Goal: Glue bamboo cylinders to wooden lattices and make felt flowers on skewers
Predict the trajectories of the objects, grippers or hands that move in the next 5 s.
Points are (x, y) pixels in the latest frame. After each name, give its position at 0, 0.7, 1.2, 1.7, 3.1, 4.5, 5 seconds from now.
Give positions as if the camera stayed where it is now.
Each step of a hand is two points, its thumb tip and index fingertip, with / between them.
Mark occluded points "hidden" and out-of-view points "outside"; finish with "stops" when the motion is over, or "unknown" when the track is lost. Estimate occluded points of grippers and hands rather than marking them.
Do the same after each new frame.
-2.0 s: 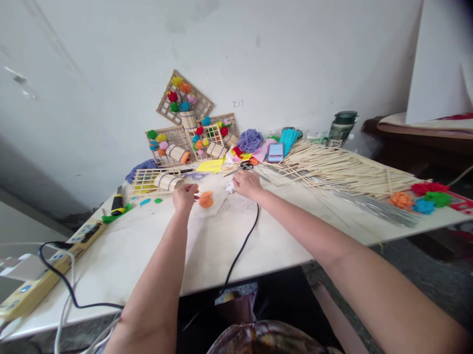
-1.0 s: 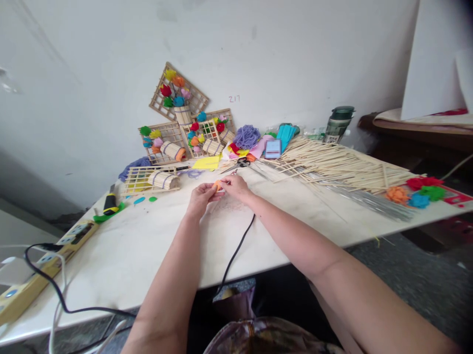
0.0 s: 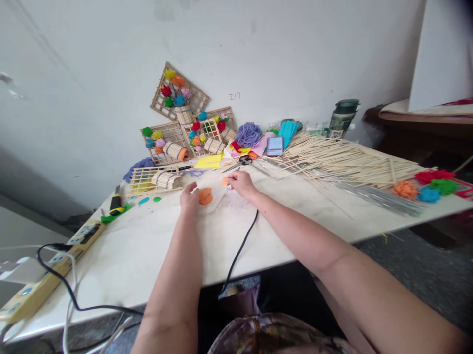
orange felt petal: (225, 181) (223, 181) (221, 184) (216, 177) stops
left hand: (200, 190)/(198, 184) (221, 191)/(221, 182) (219, 188)/(222, 187) (217, 182)/(218, 183) (218, 183)/(217, 187) stops
right hand: (226, 179)/(225, 182) (225, 180)/(220, 179) (223, 182)/(218, 182) (225, 177)/(222, 179) (261, 171)/(257, 171) stops

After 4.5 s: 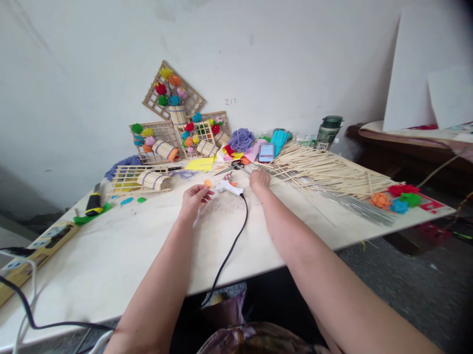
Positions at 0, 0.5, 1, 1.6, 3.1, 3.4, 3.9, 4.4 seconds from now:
orange felt petal: (208, 183) (207, 183) (206, 182) (201, 178) (216, 188) stops
thin wooden skewer: hidden hidden hidden (211, 192) (216, 202) stops
left hand: (211, 186)/(209, 190) (211, 186)/(209, 190) (210, 185)/(209, 190) (205, 184)/(204, 185) (216, 194)/(218, 195) stops
right hand: (255, 175)/(252, 173) (254, 174)/(251, 174) (245, 167)/(242, 167) (207, 196)/(210, 198) (213, 181)/(213, 180) stops

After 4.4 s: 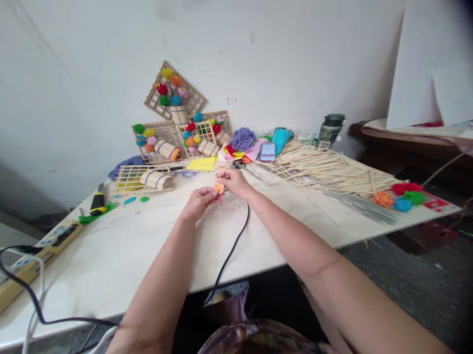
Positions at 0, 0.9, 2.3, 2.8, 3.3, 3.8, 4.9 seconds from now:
orange felt petal: (220, 187) (194, 178) (191, 178) (192, 178) (211, 184) (215, 185) (207, 181)
thin wooden skewer: (220, 204) (204, 198) hidden hidden (215, 199) (221, 199) (216, 200)
left hand: (219, 193)/(220, 193) (196, 181)/(196, 181) (196, 183)/(194, 183) (197, 182)/(197, 183) (213, 188)/(215, 187) (218, 190)/(219, 192) (210, 186)/(210, 187)
right hand: (217, 179)/(216, 179) (208, 200)/(210, 202) (214, 206)/(215, 208) (208, 191)/(215, 200) (212, 180)/(211, 184) (215, 183)/(215, 186) (228, 177)/(226, 178)

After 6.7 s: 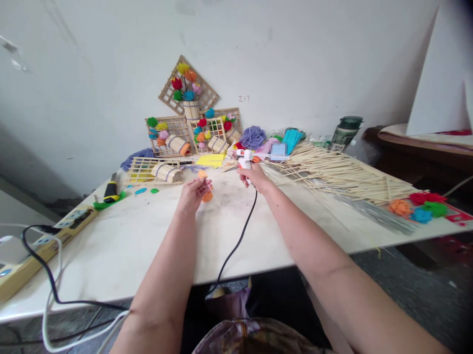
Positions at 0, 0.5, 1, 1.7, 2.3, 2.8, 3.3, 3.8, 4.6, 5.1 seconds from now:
white hot glue gun: (245, 158) (238, 162) (236, 164) (236, 162) (238, 162) (239, 161) (242, 160) (240, 160) (231, 164) (228, 167)
orange felt petal: (202, 174) (222, 181) (225, 184) (227, 183) (227, 182) (228, 182) (223, 177) (207, 174) stops
thin wooden skewer: (212, 193) (225, 206) (225, 208) (229, 203) (229, 204) (228, 206) (225, 203) (214, 196) stops
left hand: (205, 178)/(205, 178) (224, 186)/(223, 187) (227, 189)/(226, 191) (230, 186)/(228, 189) (231, 186)/(229, 190) (232, 187)/(230, 190) (227, 183)/(224, 186) (210, 179)/(209, 181) stops
right hand: (237, 170)/(237, 169) (224, 177)/(227, 172) (224, 180)/(226, 172) (226, 180)/(227, 170) (226, 179)/(228, 170) (226, 177)/(229, 168) (228, 171)/(232, 167) (228, 166)/(229, 172) (223, 171)/(224, 180) (221, 174)/(225, 183)

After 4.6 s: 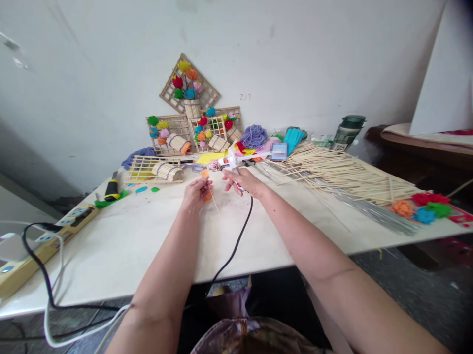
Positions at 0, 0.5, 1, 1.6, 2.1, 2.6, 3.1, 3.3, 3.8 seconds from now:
right hand: (223, 170)/(224, 179) (221, 173)/(225, 182) (220, 175)/(226, 182) (220, 177)/(227, 183) stops

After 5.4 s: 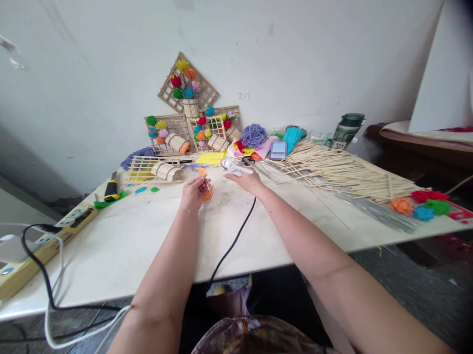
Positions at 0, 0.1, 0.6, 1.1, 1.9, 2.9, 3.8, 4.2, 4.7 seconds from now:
white hot glue gun: (233, 168) (233, 173) (236, 179) (239, 182) (239, 182) (239, 182) (239, 182) (239, 182) hidden
orange felt petal: (202, 171) (202, 172) (202, 170) (203, 171) (203, 171) (204, 169) (215, 173) (219, 173) (214, 171)
thin wooden skewer: hidden hidden hidden hidden hidden (239, 168) (233, 161) (234, 164) (223, 174)
left hand: (206, 176)/(205, 178) (207, 176)/(205, 178) (206, 175)/(206, 176) (208, 175)/(207, 177) (207, 176)/(207, 177) (210, 175)/(207, 178) (220, 178)/(215, 182) (223, 178)/(219, 182) (219, 176)/(217, 180)
right hand: (224, 176)/(230, 176) (228, 180)/(237, 176) (239, 184)/(242, 178) (263, 172)/(264, 170) (271, 169)/(270, 171) (240, 174)/(244, 177) (236, 160)/(237, 162) (238, 161)/(241, 164) (223, 171)/(224, 175)

